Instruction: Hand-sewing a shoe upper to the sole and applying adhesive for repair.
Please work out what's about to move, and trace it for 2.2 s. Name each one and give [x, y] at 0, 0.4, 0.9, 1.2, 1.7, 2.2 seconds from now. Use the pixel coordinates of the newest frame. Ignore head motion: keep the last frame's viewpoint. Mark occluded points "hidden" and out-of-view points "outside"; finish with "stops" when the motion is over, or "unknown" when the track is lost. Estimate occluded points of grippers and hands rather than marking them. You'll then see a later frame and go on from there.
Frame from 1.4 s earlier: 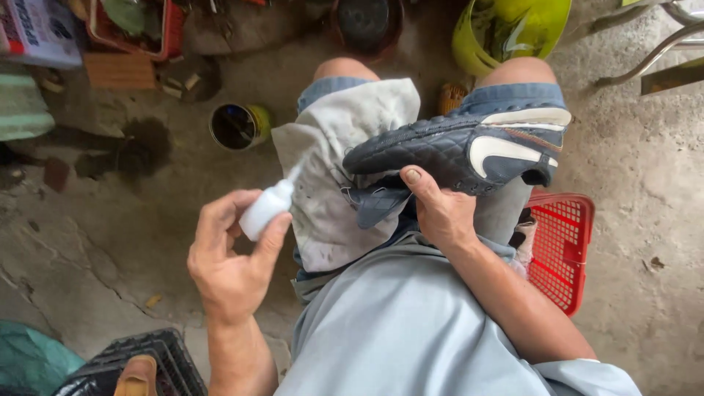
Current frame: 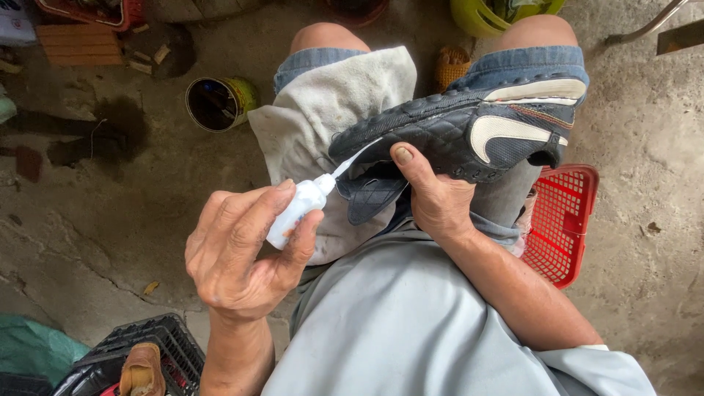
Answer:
small white glue bottle: [297, 210] [296, 209] [288, 212] [295, 212] [285, 217] [302, 212]

